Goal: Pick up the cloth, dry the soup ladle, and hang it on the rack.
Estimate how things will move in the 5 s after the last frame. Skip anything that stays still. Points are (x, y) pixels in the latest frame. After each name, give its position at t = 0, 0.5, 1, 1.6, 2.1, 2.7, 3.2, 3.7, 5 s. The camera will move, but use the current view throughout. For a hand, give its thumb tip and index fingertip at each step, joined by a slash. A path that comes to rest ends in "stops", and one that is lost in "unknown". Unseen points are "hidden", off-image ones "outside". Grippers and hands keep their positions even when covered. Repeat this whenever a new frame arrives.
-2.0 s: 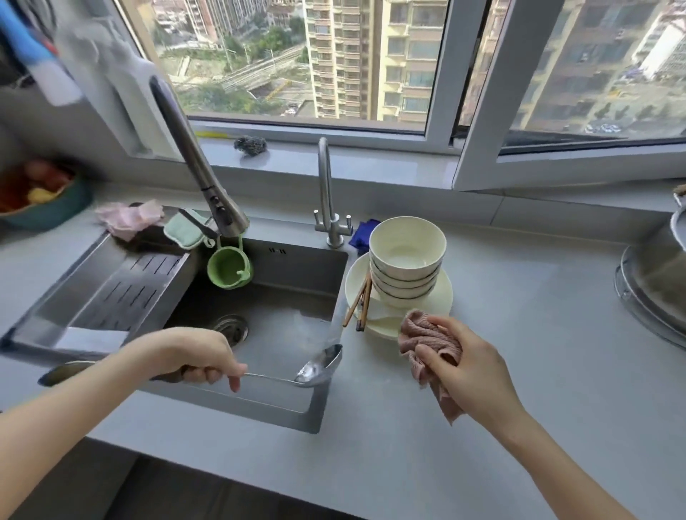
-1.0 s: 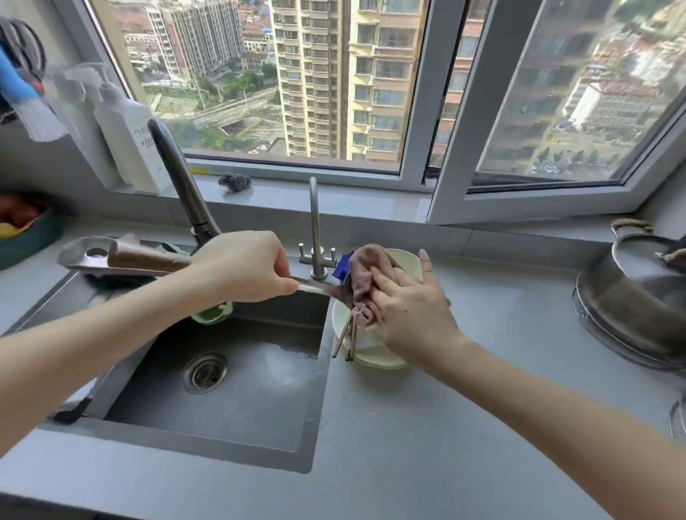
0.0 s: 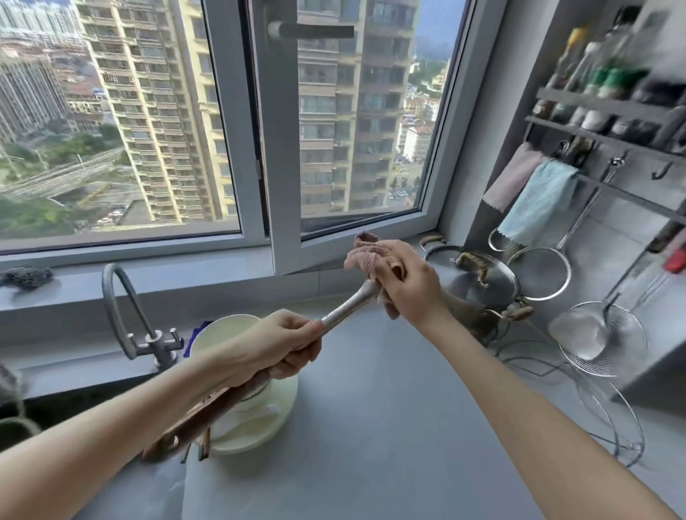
steel soup ladle with wooden handle: (327, 323) (358, 298) (383, 305) (402, 302) (410, 283) (359, 308) (381, 362) (385, 374) (396, 314)
dusty pink drying cloth: (374, 266) (398, 271) (445, 258) (432, 302) (401, 288) (390, 329) (435, 300) (391, 253) (410, 271)
left hand: (328, 322)/(309, 354) (359, 293)/(351, 327) (352, 345)/(360, 346) (372, 335)/(374, 340) (384, 323)/(389, 338) (324, 267)/(330, 274) (348, 295)/(351, 294) (393, 301)/(400, 306) (399, 316)/(396, 333)
right hand: (370, 253)/(366, 252) (403, 243)/(400, 245) (449, 233)/(455, 233) (448, 266)/(440, 261) (389, 276)/(393, 281) (406, 378)/(402, 333) (429, 298)/(456, 243) (377, 257)/(372, 232) (428, 284)/(409, 273)

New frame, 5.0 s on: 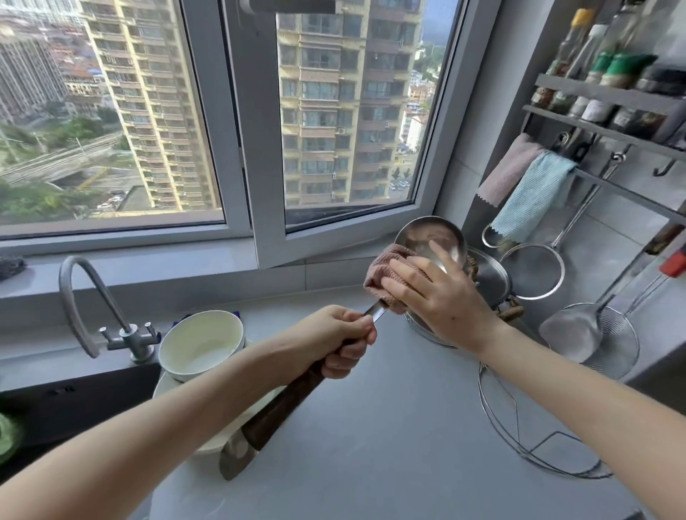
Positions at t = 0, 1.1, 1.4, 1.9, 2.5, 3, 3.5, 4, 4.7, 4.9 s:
steel soup ladle with wooden handle: (370, 316) (358, 299) (346, 308) (370, 299) (376, 306) (398, 288) (386, 282) (312, 284) (327, 321) (321, 317)
dusty pink drying cloth: (390, 270) (385, 248) (355, 272) (407, 264) (399, 280) (374, 286) (373, 317) (359, 381) (472, 232) (424, 265)
left hand: (374, 319)/(368, 338) (361, 304)/(358, 326) (358, 301)/(355, 321) (355, 308)/(357, 335) (335, 321)/(328, 349) (371, 308)/(374, 340) (335, 245)/(345, 264) (280, 233)/(282, 232) (363, 263)/(381, 289) (407, 277)/(395, 301)
right hand: (409, 284)/(388, 272) (373, 272)/(368, 254) (371, 293)/(346, 282) (409, 277)/(406, 276) (404, 293)/(389, 274) (388, 273)/(374, 271) (370, 300)/(365, 301) (362, 376)/(355, 344) (484, 185)/(483, 179) (407, 276)/(402, 250)

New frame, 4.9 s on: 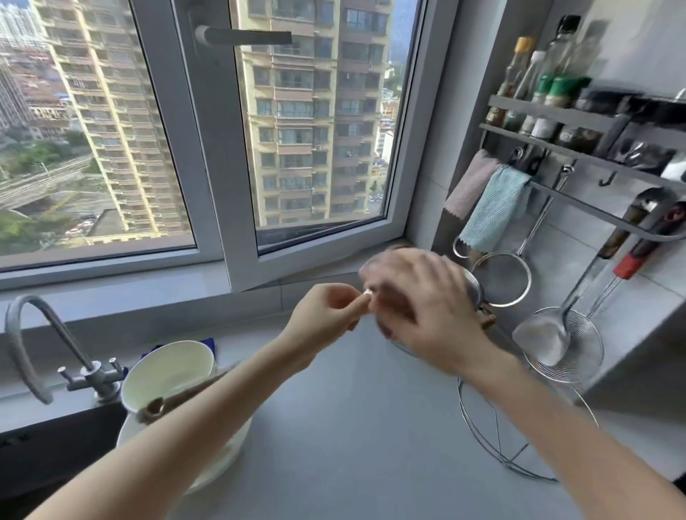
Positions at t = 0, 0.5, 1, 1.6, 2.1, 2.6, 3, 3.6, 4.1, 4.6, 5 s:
steel soup ladle with wooden handle: (289, 343) (350, 301) (445, 310) (479, 326) (480, 280) (522, 304) (542, 308) (558, 256) (554, 253) (555, 255) (558, 257)
dusty pink drying cloth: (388, 284) (448, 335) (511, 378) (571, 340) (620, 424) (627, 388) (633, 354) (614, 320) (610, 324) stops
left hand: (374, 297)/(363, 321) (387, 278)/(378, 292) (444, 317)/(435, 333) (501, 307)/(518, 328) (483, 300)/(486, 294) (518, 319)/(527, 314) (539, 324)/(543, 315) (553, 274)/(557, 268) (550, 268)/(556, 259) (550, 272)/(560, 264) (555, 272)/(563, 267)
right hand: (372, 297)/(367, 270) (480, 267)/(462, 274) (508, 297)/(509, 255) (531, 365)/(535, 300) (601, 381)/(599, 324) (617, 368)/(616, 321) (617, 336)/(645, 266) (597, 311)/(624, 249) (594, 311)/(617, 251) (593, 313)/(612, 254) (592, 312)/(610, 255)

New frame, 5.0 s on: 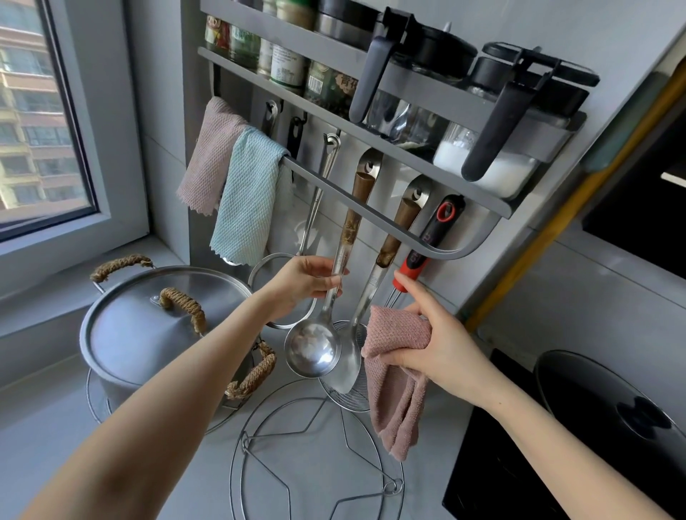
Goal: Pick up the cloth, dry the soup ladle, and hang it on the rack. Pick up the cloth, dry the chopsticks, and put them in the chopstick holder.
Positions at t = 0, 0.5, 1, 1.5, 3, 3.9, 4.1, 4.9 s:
steel soup ladle with wooden handle: (341, 263) (333, 275) (333, 275) hidden hidden hidden hidden hidden
dusty pink drying cloth: (396, 373) (342, 424) outside hidden hidden hidden hidden hidden
left hand: (340, 282)/(348, 274) (311, 461)/(335, 400) outside unknown
right hand: (378, 354)/(391, 267) (324, 403)/(311, 327) outside unknown

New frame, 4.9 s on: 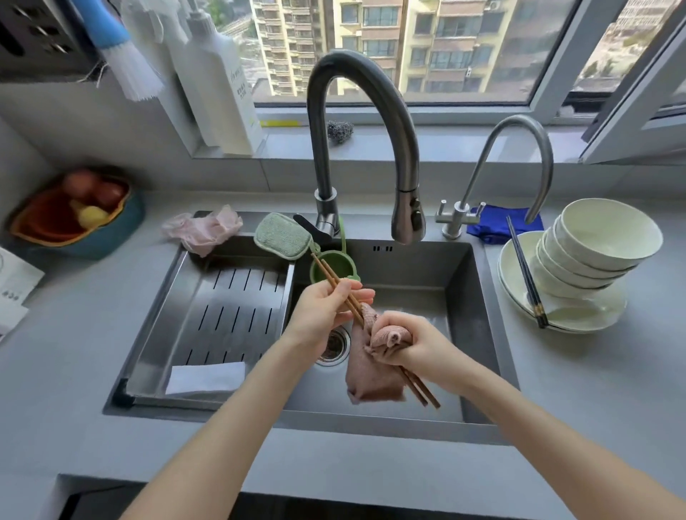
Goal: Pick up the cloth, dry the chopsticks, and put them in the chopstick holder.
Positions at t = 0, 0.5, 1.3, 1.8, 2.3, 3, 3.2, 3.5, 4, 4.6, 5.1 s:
dusty pink drying cloth: (379, 356) (335, 328) (274, 185) (222, 125) (161, 82) (192, 135) (233, 185) (374, 313) (587, 418) (579, 385) (404, 323)
pair of brown wooden chopsticks: (373, 330) (286, 238) (223, 235) outside outside outside outside hidden hidden hidden hidden
pair of black chopsticks: (526, 272) (526, 272) (526, 272) (526, 272) (526, 272) (526, 272) (526, 272) (526, 272) (527, 273) (507, 277) (443, 289)
left hand: (348, 282)/(361, 289) (307, 236)/(314, 237) (272, 215)/(274, 224) (60, 46)/(47, 39) outside outside outside (301, 234)/(302, 231) (551, 306)/(532, 316) (512, 312)/(517, 323) (405, 320)/(393, 328)
right hand: (375, 357)/(373, 348) (336, 328)/(335, 312) (269, 160)/(287, 125) (197, 83)/(204, 32) (136, 49)/outside (170, 113)/(162, 62) (221, 161)/(215, 108) (366, 292)/(374, 247) (579, 383)/(609, 353) (581, 350)/(607, 331) (419, 296)/(452, 279)

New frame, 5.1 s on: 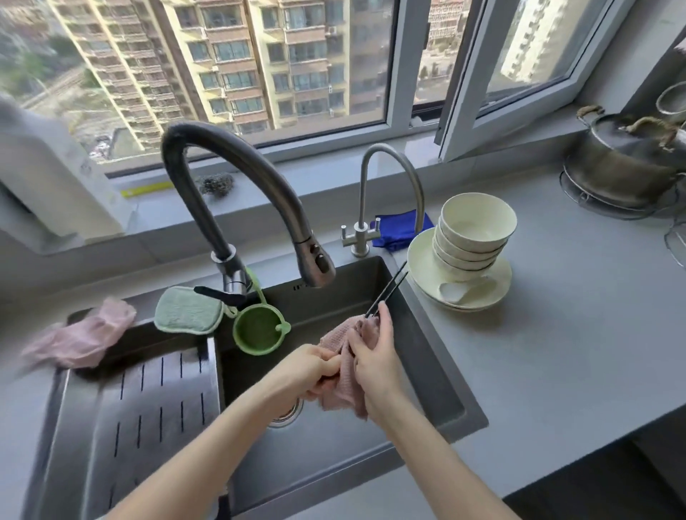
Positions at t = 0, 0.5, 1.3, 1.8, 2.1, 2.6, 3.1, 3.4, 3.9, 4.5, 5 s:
dusty pink drying cloth: (345, 362) (345, 338) (328, 336) (320, 353) (330, 347) (333, 359) (402, 343) (406, 362) (276, 395) (197, 390) (110, 311)
pair of black chopsticks: (370, 313) (283, 361) (275, 378) (270, 347) (287, 338) (332, 353) (337, 408) (302, 367) (229, 374) (120, 364) outside
left hand: (344, 360)/(335, 376) (279, 378)/(262, 399) (277, 390)/(261, 418) (274, 369)/(266, 394) (293, 370)/(282, 394) (325, 385)/(315, 407) (315, 417)/(296, 441) (291, 389)/(280, 416) (224, 367)/(234, 385) (137, 321)/(145, 318) outside
right hand: (350, 331)/(374, 302) (359, 312)/(369, 303) (341, 325)/(347, 325) (340, 315)/(331, 320) (361, 324)/(338, 324) (337, 345)/(339, 340) (429, 330)/(428, 346) (417, 331)/(409, 343) (280, 393)/(269, 382) (196, 371)/(187, 374) (96, 323)/(84, 272)

